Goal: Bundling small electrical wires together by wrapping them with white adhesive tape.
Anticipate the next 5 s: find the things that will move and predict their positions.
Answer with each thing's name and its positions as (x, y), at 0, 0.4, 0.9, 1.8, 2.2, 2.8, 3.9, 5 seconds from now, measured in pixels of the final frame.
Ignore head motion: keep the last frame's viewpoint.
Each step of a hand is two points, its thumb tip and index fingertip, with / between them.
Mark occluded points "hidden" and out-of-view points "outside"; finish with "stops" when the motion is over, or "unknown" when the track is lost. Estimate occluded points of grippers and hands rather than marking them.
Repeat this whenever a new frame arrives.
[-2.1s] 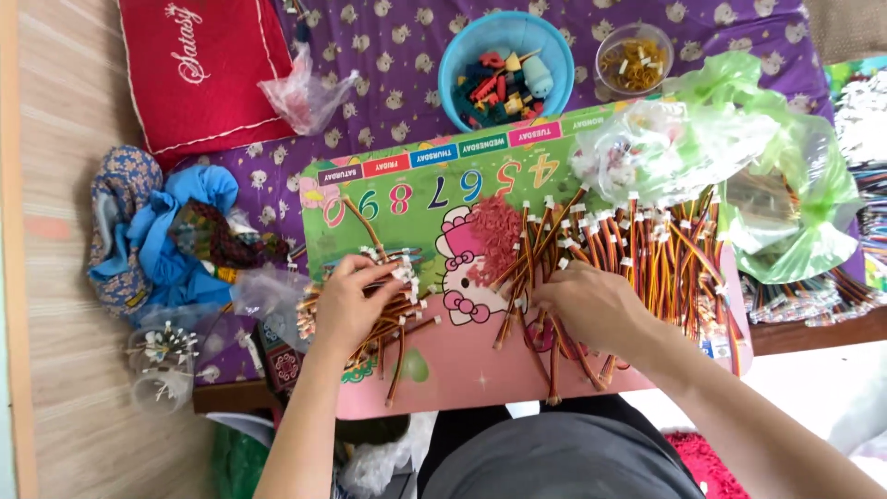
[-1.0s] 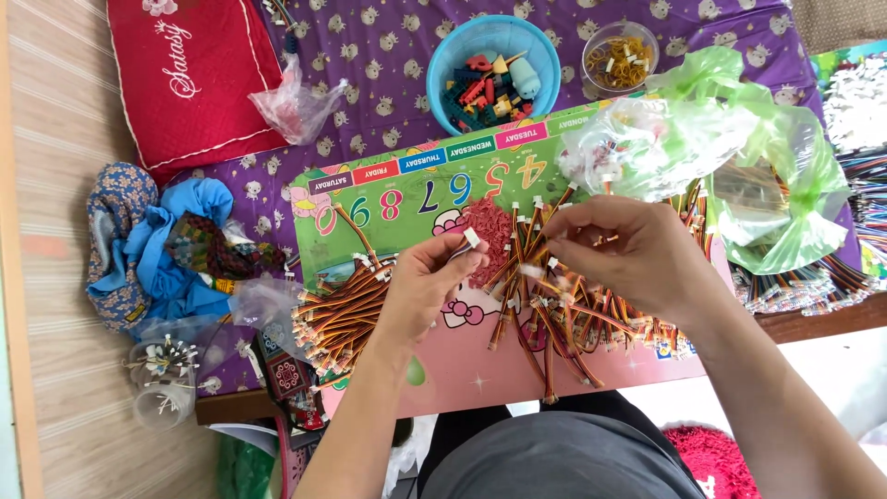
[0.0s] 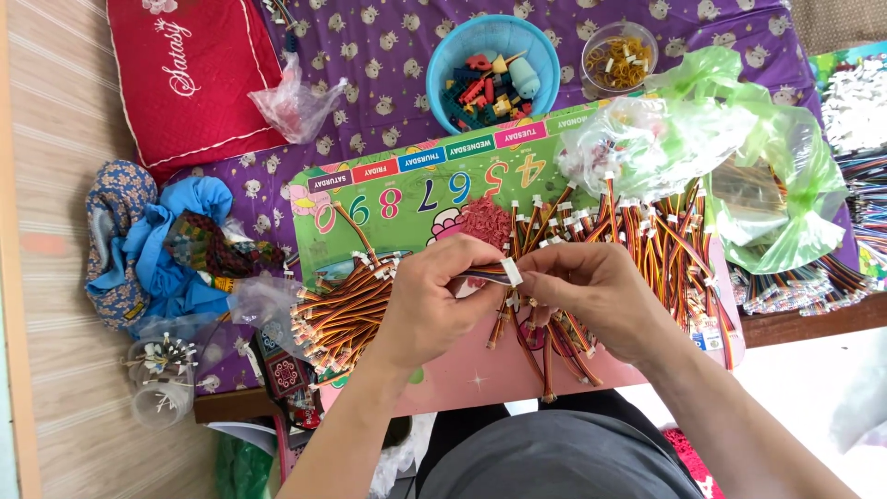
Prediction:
dark multicolored cable with wide white connector: (499, 274) (498, 285) (497, 298) (386, 287) (420, 261) hidden (486, 276) (533, 288)
orange-red wire set with white plugs: (503, 313) (506, 307) (468, 297) (357, 300) hidden hidden hidden hidden
orange-red wire set with white plugs: hidden hidden hidden hidden hidden (535, 226) (504, 291) (524, 296)
left hand: (508, 281)/(512, 267) (498, 295)/(511, 273) (496, 294)/(513, 272) (392, 293)/(382, 286) (421, 269)/(420, 260) (467, 283)/(450, 278) (494, 278)/(502, 259) (522, 296)/(541, 264)
right hand: (518, 282)/(512, 279) (525, 285)/(519, 252) (513, 281)/(503, 287) (537, 235)/(527, 232) (443, 260)/(444, 253) (589, 194)/(567, 182) (503, 269)/(490, 270) (539, 276)/(529, 291)

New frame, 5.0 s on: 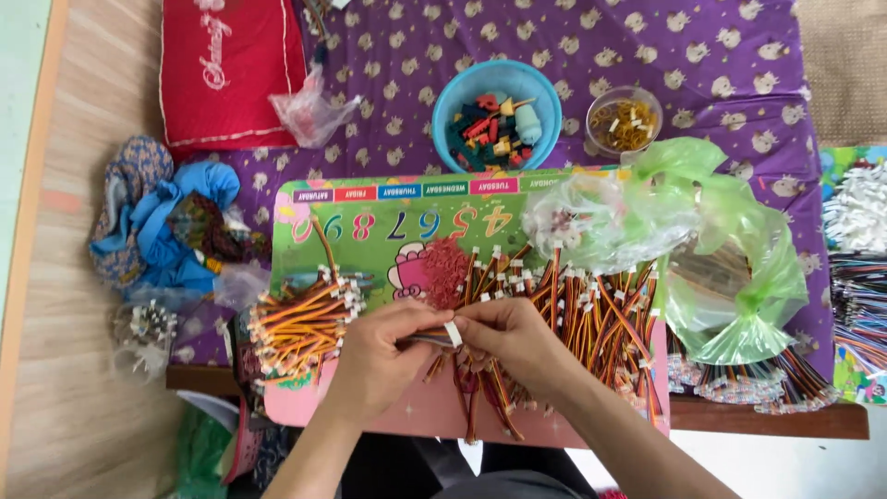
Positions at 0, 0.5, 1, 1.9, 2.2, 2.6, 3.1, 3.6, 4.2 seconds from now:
dark multicolored cable with wide white connector: (442, 335) (450, 362) (334, 306) (377, 395) (395, 368) (423, 300) (407, 292) (400, 364) (394, 369)
orange-red wire set with white plugs: (434, 341) (408, 356) (312, 320) hidden hidden hidden hidden hidden hidden
orange-red wire set with white plugs: hidden hidden hidden hidden hidden (476, 285) (454, 287) (396, 351) (381, 372)
left hand: (432, 341)/(453, 315) (449, 358)/(450, 340) (335, 311)/(333, 305) (365, 398)/(367, 401) (391, 373)/(397, 362) (416, 312)/(420, 299) (406, 306)/(410, 290) (408, 351)/(405, 335) (399, 372)/(403, 355)
right hand: (452, 325)/(443, 337) (462, 347)/(447, 344) (496, 315)/(488, 311) (467, 339)/(467, 347) (488, 248)/(489, 249) (473, 255)/(481, 254) (461, 255)/(457, 246) (428, 330)/(417, 325) (425, 356)/(425, 321)

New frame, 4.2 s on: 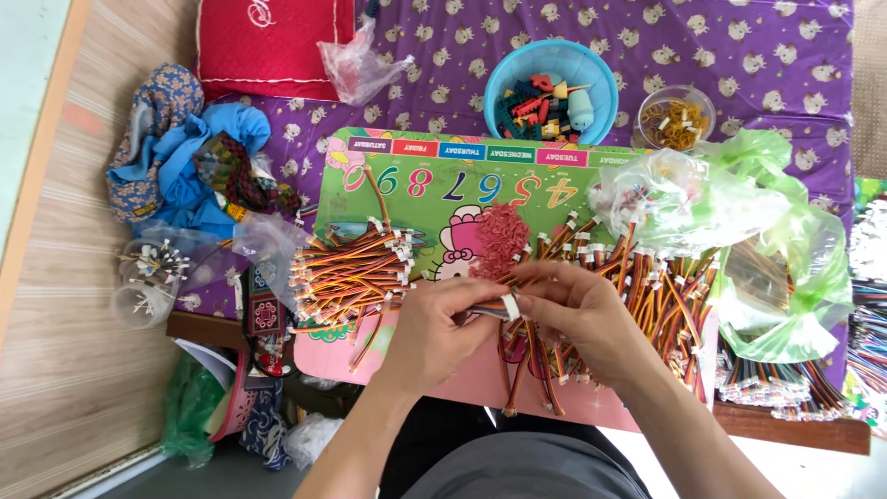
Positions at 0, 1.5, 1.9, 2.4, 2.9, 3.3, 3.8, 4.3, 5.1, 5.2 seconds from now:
dark multicolored cable with wide white connector: (498, 308) (446, 265) (480, 259) (484, 253) (510, 277) (498, 297) (504, 318) stops
orange-red wire set with white plugs: hidden hidden hidden (519, 341) (502, 309) (490, 320) (489, 313) (486, 313) (453, 313) (451, 313)
left hand: (501, 313)/(512, 293) (454, 272)/(450, 256) (481, 270)/(473, 264) (483, 260)/(473, 254) (503, 278)/(511, 271) (502, 304)/(510, 285) (497, 311)/(515, 295) (499, 306)/(513, 292) (505, 327)/(509, 305) (502, 327)/(504, 305)
right hand: (521, 302)/(515, 270) (505, 307)/(502, 301) (516, 304)/(509, 294) (530, 311)/(518, 304) (516, 282)/(504, 284) (517, 296)/(503, 291) (513, 304)/(504, 305) (514, 304)/(508, 310) (509, 318)/(506, 323) (504, 319)/(501, 324)

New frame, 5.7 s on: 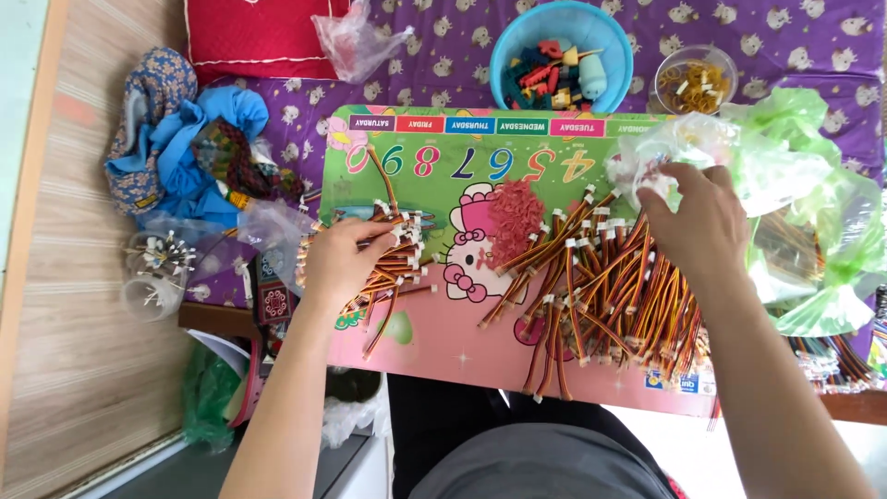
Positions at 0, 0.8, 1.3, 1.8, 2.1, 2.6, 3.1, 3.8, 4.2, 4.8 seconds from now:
dark multicolored cable with wide white connector: (392, 236) (477, 254) (501, 281) (499, 292) (503, 297) (509, 309) (505, 307) (408, 238) (481, 246) (491, 261)
orange-red wire set with white plugs: hidden (602, 282) (472, 337) (472, 300) (475, 303) (489, 308) (459, 304) (383, 249) hidden hidden
orange-red wire set with white plugs: hidden hidden hidden hidden hidden hidden hidden hidden (635, 254) (557, 286)
left hand: (393, 235)/(393, 227) (478, 268)/(477, 266) (505, 286)/(508, 277) (506, 300)/(512, 283) (514, 305)/(518, 284) (506, 303)/(523, 290) (505, 311)/(517, 282) (414, 247)/(409, 235) (474, 268)/(475, 259) (511, 269)/(516, 253)
right hand: (645, 188)/(661, 169) (688, 246)/(687, 221) (515, 295)/(510, 296) (516, 307)/(506, 298) (519, 312)/(506, 298) (523, 300)/(513, 303) (526, 298)/(513, 290) (630, 186)/(649, 168) (638, 205)/(641, 219) (586, 258)/(580, 253)

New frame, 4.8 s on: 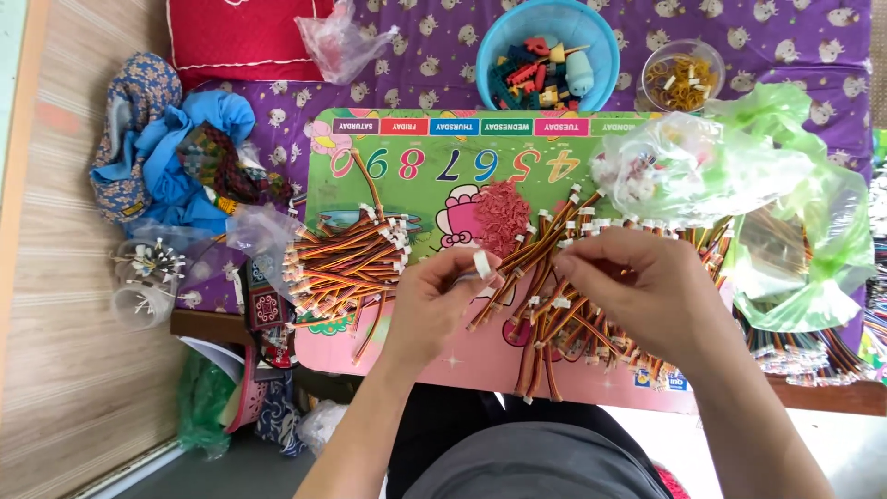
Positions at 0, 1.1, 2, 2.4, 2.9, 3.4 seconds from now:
dark multicolored cable with wide white connector: (475, 266) (519, 315) (449, 278) (414, 237) (479, 248) (512, 283)
orange-red wire set with white plugs: (541, 291) (487, 311) (412, 282) (377, 246) hidden hidden
orange-red wire set with white plugs: hidden hidden hidden (648, 288) (593, 310) (502, 298)
left hand: (496, 274)/(501, 258) (525, 304)/(532, 286) (454, 284)/(457, 270) (429, 253)/(414, 228) (466, 253)/(466, 248) (501, 273)/(511, 252)
right hand: (569, 263)/(563, 258) (537, 296)/(524, 297) (546, 282)/(522, 280) (657, 248)/(670, 259) (632, 276)/(610, 279) (517, 262)/(506, 267)

